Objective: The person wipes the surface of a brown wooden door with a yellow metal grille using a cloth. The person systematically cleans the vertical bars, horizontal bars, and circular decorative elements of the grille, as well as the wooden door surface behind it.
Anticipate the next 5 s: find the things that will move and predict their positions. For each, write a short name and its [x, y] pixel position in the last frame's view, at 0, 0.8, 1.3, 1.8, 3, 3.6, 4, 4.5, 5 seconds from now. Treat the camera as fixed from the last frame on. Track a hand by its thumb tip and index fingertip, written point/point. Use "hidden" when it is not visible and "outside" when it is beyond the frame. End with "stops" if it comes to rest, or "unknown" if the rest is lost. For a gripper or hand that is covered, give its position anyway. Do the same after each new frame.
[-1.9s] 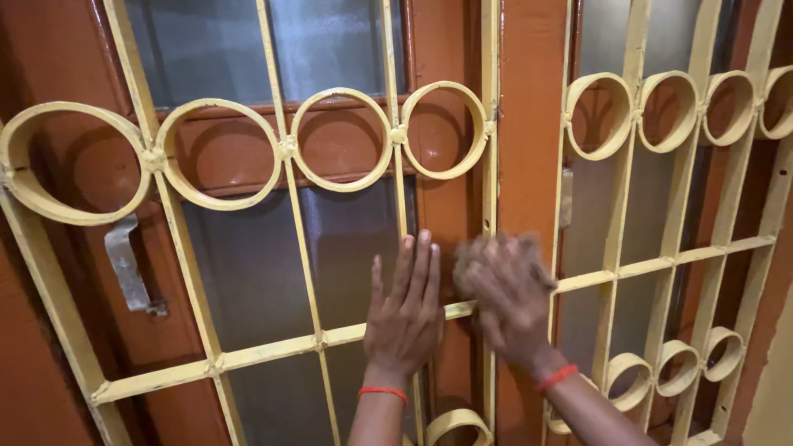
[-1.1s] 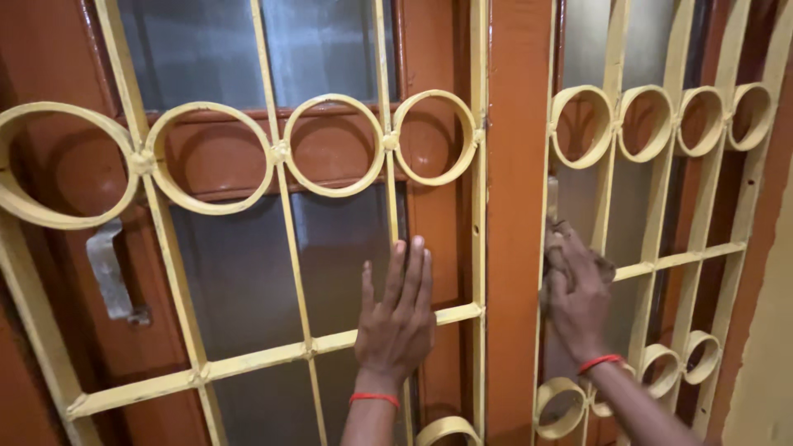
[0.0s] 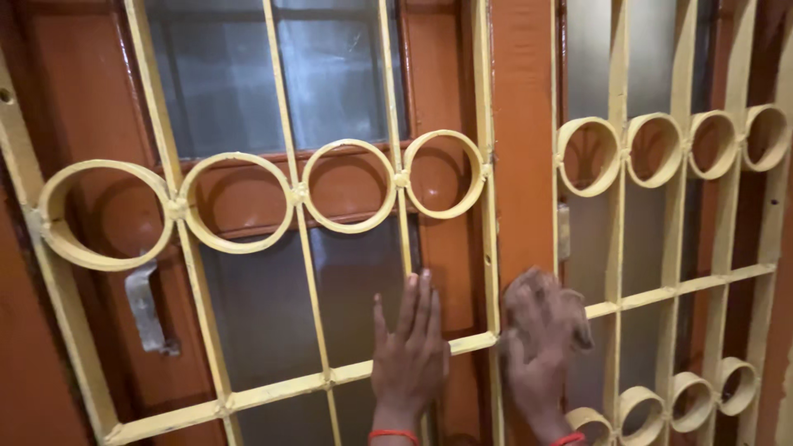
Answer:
brown cleaning cloth: [548, 305] [551, 302] [561, 316] [516, 348] [491, 340] [478, 342] [449, 363] [399, 237] [454, 332]
left hand: [444, 336]/[432, 287] [443, 333]/[435, 289] [442, 333]/[435, 293] [442, 327]/[435, 291] [430, 339]/[424, 283] [341, 359]/[330, 295] [344, 368]/[330, 298] [347, 369]/[329, 299] [337, 360]/[322, 300]
right hand: [513, 337]/[521, 298] [541, 327]/[537, 287] [531, 342]/[539, 302] [500, 385]/[494, 346] [468, 371]/[450, 328] [459, 377]/[441, 332] [455, 360]/[435, 333] [388, 245]/[385, 233] [454, 340]/[441, 318]

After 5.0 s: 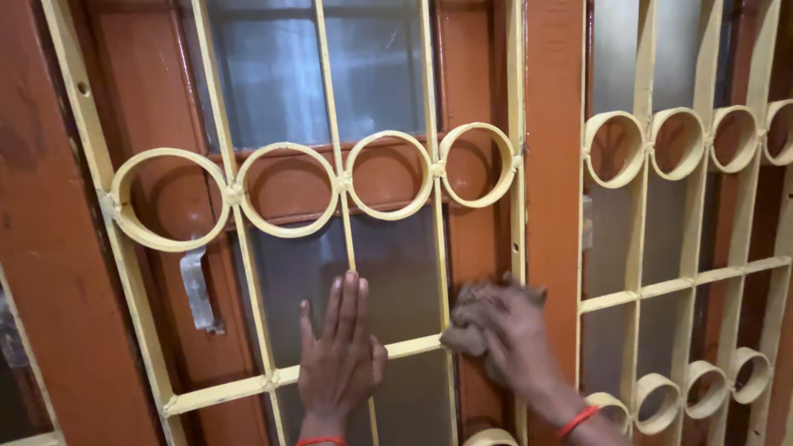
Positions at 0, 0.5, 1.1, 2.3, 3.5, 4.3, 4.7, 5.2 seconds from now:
brown cleaning cloth: [483, 315] [494, 330] [486, 347] [557, 217] [563, 78] [490, 113] [497, 113] [481, 166]
left hand: [371, 341]/[360, 283] [368, 340]/[358, 282] [369, 338]/[359, 282] [362, 319]/[352, 264] [370, 182]/[351, 138] [336, 165]/[309, 136] [330, 166]/[307, 140] [329, 169]/[302, 140]
right hand: [483, 322]/[471, 301] [500, 363]/[477, 309] [480, 345]/[481, 308] [534, 236]/[527, 201] [552, 101]/[544, 71] [473, 129]/[462, 120] [456, 137]/[447, 131] [460, 203]/[442, 170]

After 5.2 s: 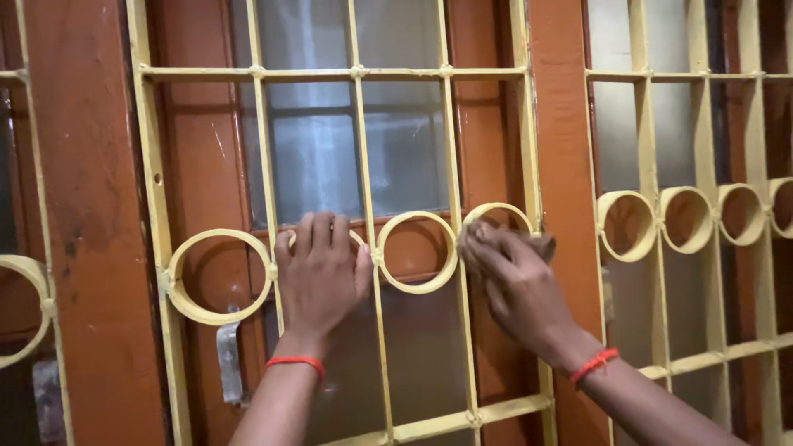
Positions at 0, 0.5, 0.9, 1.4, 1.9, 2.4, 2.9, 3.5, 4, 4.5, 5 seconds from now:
brown cleaning cloth: [506, 244] [531, 270] [409, 218] [421, 213] [454, 164] [458, 154] [358, 203] [344, 120] [400, 206] [413, 211] [415, 212]
left hand: [364, 247]/[341, 221] [362, 253]/[337, 223] [358, 249]/[339, 226] [350, 249]/[334, 220] [351, 231]/[336, 237] [348, 239]/[336, 241] [314, 244]/[298, 188] [295, 242]/[258, 174] [293, 252]/[260, 177] [289, 242]/[261, 183] [278, 238]/[244, 182]
right hand: [486, 279]/[469, 247] [512, 292]/[493, 264] [389, 235]/[375, 221] [400, 238]/[378, 221] [425, 182]/[417, 175] [432, 184]/[427, 177] [361, 231]/[341, 211] [332, 136]/[328, 117] [391, 209]/[379, 206] [380, 235]/[369, 223] [396, 218]/[386, 212]

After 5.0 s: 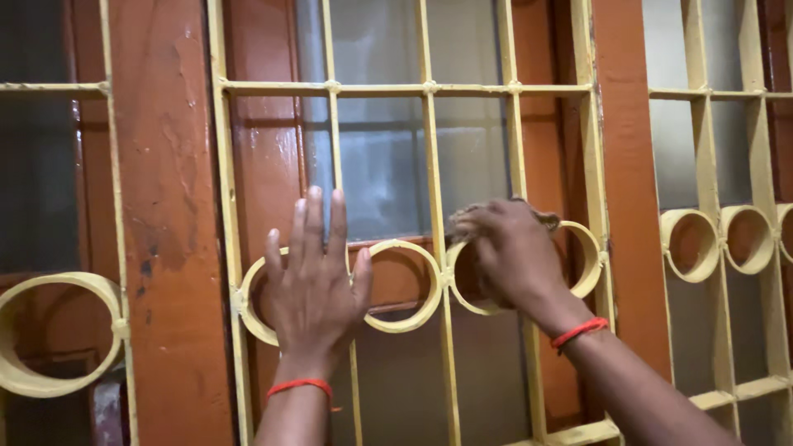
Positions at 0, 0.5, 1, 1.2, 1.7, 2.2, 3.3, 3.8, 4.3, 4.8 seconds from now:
brown cleaning cloth: [496, 223] [490, 287] [485, 320] [453, 274] [429, 243] [406, 268] [344, 279] [358, 281] [301, 243] [307, 250]
left hand: [362, 249]/[333, 191] [365, 251]/[332, 193] [364, 266]/[331, 199] [355, 264]/[330, 207] [334, 259]/[309, 217] [347, 263]/[310, 216] [311, 293]/[294, 227] [266, 325]/[236, 251] [245, 307]/[207, 241] [232, 313]/[201, 249]
right hand: [475, 230]/[463, 223] [471, 317]/[458, 275] [499, 314]/[479, 287] [478, 277]/[452, 236] [375, 268]/[366, 233] [386, 308]/[356, 256] [320, 310]/[301, 271] [348, 311]/[330, 294] [302, 275]/[271, 234] [284, 277]/[259, 235]

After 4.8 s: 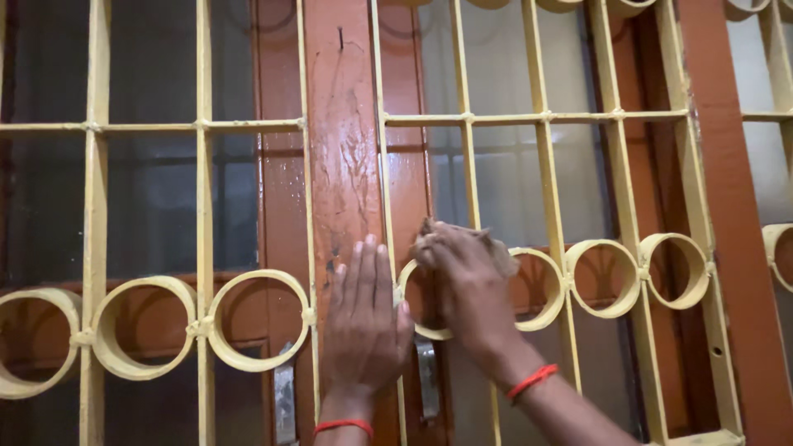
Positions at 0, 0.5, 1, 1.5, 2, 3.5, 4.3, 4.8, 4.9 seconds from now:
brown cleaning cloth: [466, 249] [471, 320] [425, 293] [495, 313] [481, 208] [397, 241] [413, 116] [421, 121] [460, 114]
left hand: [401, 303]/[378, 248] [392, 292]/[378, 244] [387, 295]/[379, 245] [395, 295]/[382, 243] [413, 301]/[383, 239] [387, 294]/[356, 245] [390, 296]/[367, 243] stops
right hand: [444, 272]/[425, 236] [454, 360]/[428, 353] [432, 320]/[413, 278] [489, 347]/[463, 336] [465, 209]/[462, 205] [383, 217]/[376, 198] [412, 140]/[402, 108] [412, 145]/[399, 111] [445, 142]/[442, 116]

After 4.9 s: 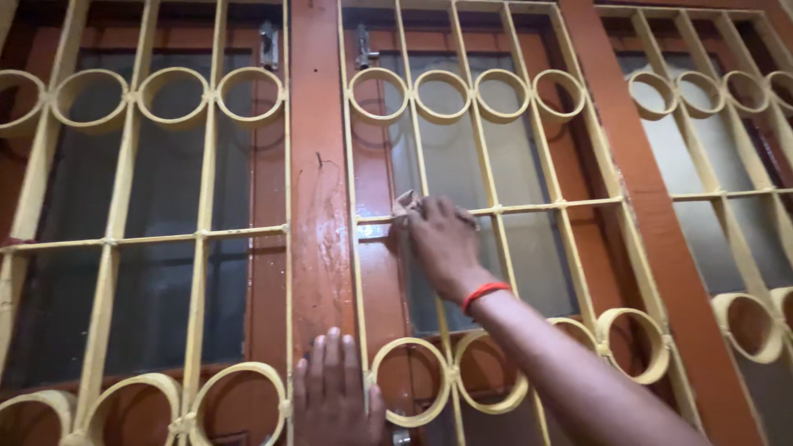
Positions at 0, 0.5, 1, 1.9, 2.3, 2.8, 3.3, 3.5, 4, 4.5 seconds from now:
brown cleaning cloth: [421, 216] [447, 217] [438, 243] [333, 310] [318, 347] [312, 370] [312, 377] [314, 379] outside [313, 254]
left hand: [373, 387]/[344, 337] [379, 375]/[352, 328] [377, 392]/[346, 338] outside/[218, 375] [225, 439]/[213, 377] [210, 443]/[196, 375] [209, 439]/[188, 380] stops
right hand: [410, 239]/[407, 217] [444, 243]/[435, 212] [440, 225]/[427, 202] [306, 345]/[300, 293] [304, 388]/[299, 328] [303, 414]/[292, 356] [301, 419]/[292, 362] [302, 421]/[294, 363] outside [283, 275]/[268, 239]

